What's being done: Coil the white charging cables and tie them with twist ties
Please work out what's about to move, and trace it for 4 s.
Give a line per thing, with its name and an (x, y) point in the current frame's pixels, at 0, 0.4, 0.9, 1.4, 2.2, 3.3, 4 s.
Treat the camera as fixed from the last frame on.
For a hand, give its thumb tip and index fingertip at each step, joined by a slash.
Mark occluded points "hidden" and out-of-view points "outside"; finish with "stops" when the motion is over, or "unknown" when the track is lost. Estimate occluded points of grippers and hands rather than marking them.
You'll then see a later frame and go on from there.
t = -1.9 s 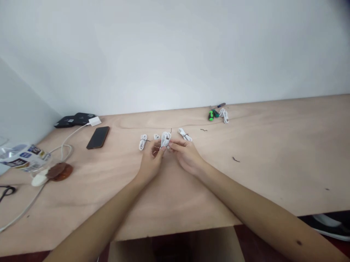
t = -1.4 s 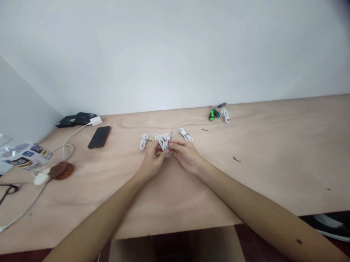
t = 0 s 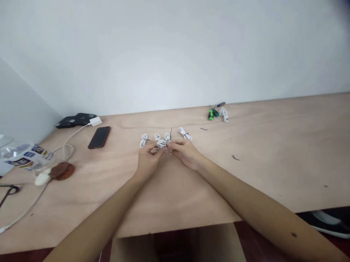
white charging cable: (162, 144) (162, 145) (161, 146) (164, 148) (137, 141) (134, 141) (134, 141)
white charging cable: (143, 140) (143, 140) (143, 140) (143, 140) (143, 140) (157, 139) (162, 149)
black twist tie: (147, 140) (147, 140) (147, 140) (147, 140) (147, 140) (161, 140) (166, 147)
left hand: (167, 149)/(166, 147) (168, 149)/(167, 147) (166, 149)/(166, 148) (167, 151)/(166, 148) (141, 143)/(137, 141) (159, 142)/(155, 136) (164, 150)/(167, 143)

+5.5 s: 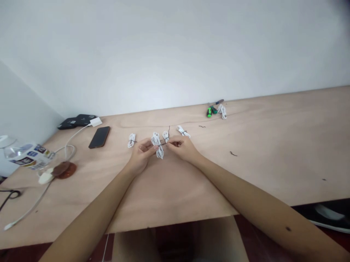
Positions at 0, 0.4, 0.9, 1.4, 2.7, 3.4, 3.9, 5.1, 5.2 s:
white charging cable: (157, 147) (161, 151) (159, 147) (159, 148) (162, 149) (167, 159) (163, 155) (157, 161) (157, 161)
left hand: (159, 147)/(161, 142) (163, 152)/(166, 147) (162, 149)/(162, 145) (161, 150)/(163, 143) (163, 151)/(164, 141) (167, 160)/(167, 156) (165, 157)/(165, 158) (156, 146)/(154, 145) (158, 147)/(156, 145)
right hand: (168, 144)/(166, 148) (168, 141)/(167, 145) (166, 145)/(167, 147) (165, 145)/(165, 146) (166, 141)/(167, 144) (173, 138)/(171, 139) (163, 149)/(165, 152) (167, 153)/(172, 158) (165, 154)/(168, 158)

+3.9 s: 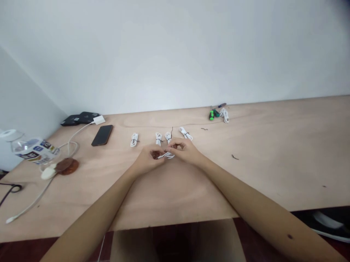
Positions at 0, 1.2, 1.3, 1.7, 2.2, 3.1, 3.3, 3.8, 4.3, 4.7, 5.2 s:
white charging cable: (167, 155) (159, 161) (160, 161) (163, 161) (161, 161) (160, 156) (162, 155) (161, 155) (174, 177) (177, 176) (184, 174)
left hand: (168, 157)/(168, 158) (159, 146)/(158, 145) (161, 147)/(160, 145) (164, 155)/(164, 150) (157, 165)/(158, 164) (153, 156)/(158, 155) (156, 158)/(162, 156) (129, 151)/(131, 148) (90, 172)/(88, 172) (132, 201)/(133, 201) (163, 204)/(166, 206)
right hand: (167, 150)/(168, 152) (170, 153)/(174, 158) (168, 154)/(171, 158) (166, 155)/(168, 158) (166, 166)/(168, 163) (174, 146)/(170, 140) (172, 149)/(166, 139) (209, 128)/(203, 132) (267, 168)/(275, 165) (214, 200)/(214, 197) (175, 208)/(173, 204)

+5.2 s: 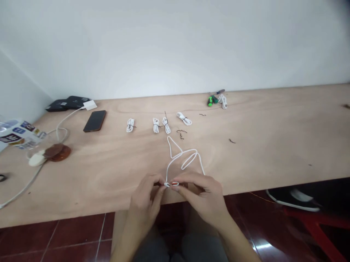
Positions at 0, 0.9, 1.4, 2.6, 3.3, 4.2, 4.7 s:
white charging cable: (182, 155) (181, 158) (173, 147) (175, 141) (172, 138) (171, 135) (180, 126)
left hand: (161, 185)/(165, 186) (165, 172)/(164, 165) (157, 166)/(159, 165) (146, 166)/(140, 159) (139, 132)/(133, 134) (164, 137)/(159, 142) (161, 128)/(166, 124)
right hand: (174, 187)/(172, 183) (210, 150)/(210, 153) (190, 112)/(193, 124) (180, 128)/(178, 132) (176, 145)/(182, 148) (167, 134)/(167, 134) (172, 125)/(179, 133)

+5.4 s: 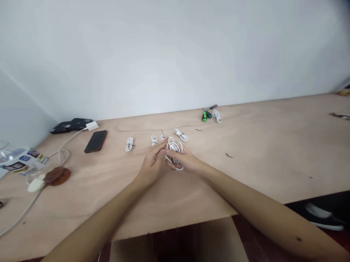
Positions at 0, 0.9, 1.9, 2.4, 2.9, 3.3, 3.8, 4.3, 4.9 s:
white charging cable: (174, 153) (173, 156) (166, 154) (164, 149) (166, 150) (152, 140) (153, 140) (160, 144) (161, 144)
black twist tie: (171, 165) (171, 165) (171, 165) (171, 165) (171, 165) (172, 165) (168, 150) (162, 148) (156, 145)
left hand: (165, 151)/(170, 141) (168, 162)/(172, 149) (167, 148)/(170, 151) (168, 153)/(166, 160) (165, 152)/(162, 163) (152, 143)/(152, 152) (153, 145)/(154, 152) (159, 149)/(162, 155) (160, 150)/(160, 157)
right hand: (164, 150)/(167, 156) (170, 170)/(161, 150) (169, 149)/(165, 148) (163, 139)/(163, 146) (167, 142)/(168, 148) (170, 163)/(165, 164) (167, 148)/(168, 151) (165, 147)/(161, 147) (162, 151)/(160, 145)

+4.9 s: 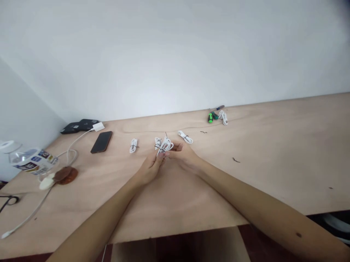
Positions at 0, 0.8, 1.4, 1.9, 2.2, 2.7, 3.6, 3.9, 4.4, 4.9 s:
white charging cable: (165, 147) (169, 154) (171, 159) (169, 154) (169, 156) (170, 155) (163, 151) (148, 135) (141, 146) (141, 143)
black twist tie: (159, 148) (164, 152) (165, 157) (164, 157) (164, 156) (167, 155) hidden hidden (144, 145) (145, 144)
left hand: (163, 153)/(164, 160) (163, 155)/(166, 164) (166, 160)/(167, 159) (166, 156)/(165, 160) (164, 155)/(162, 161) (164, 156)/(165, 157) (158, 155)/(160, 158) (158, 170)/(155, 170) (156, 183)/(152, 179) unknown
right hand: (165, 155)/(164, 148) (167, 154)/(164, 154) (167, 159)/(163, 161) (166, 159)/(165, 160) (167, 158)/(163, 159) (166, 156)/(167, 159) (161, 150)/(161, 145) (144, 138)/(143, 133) (143, 135)/(149, 136) (148, 147)/(149, 147)

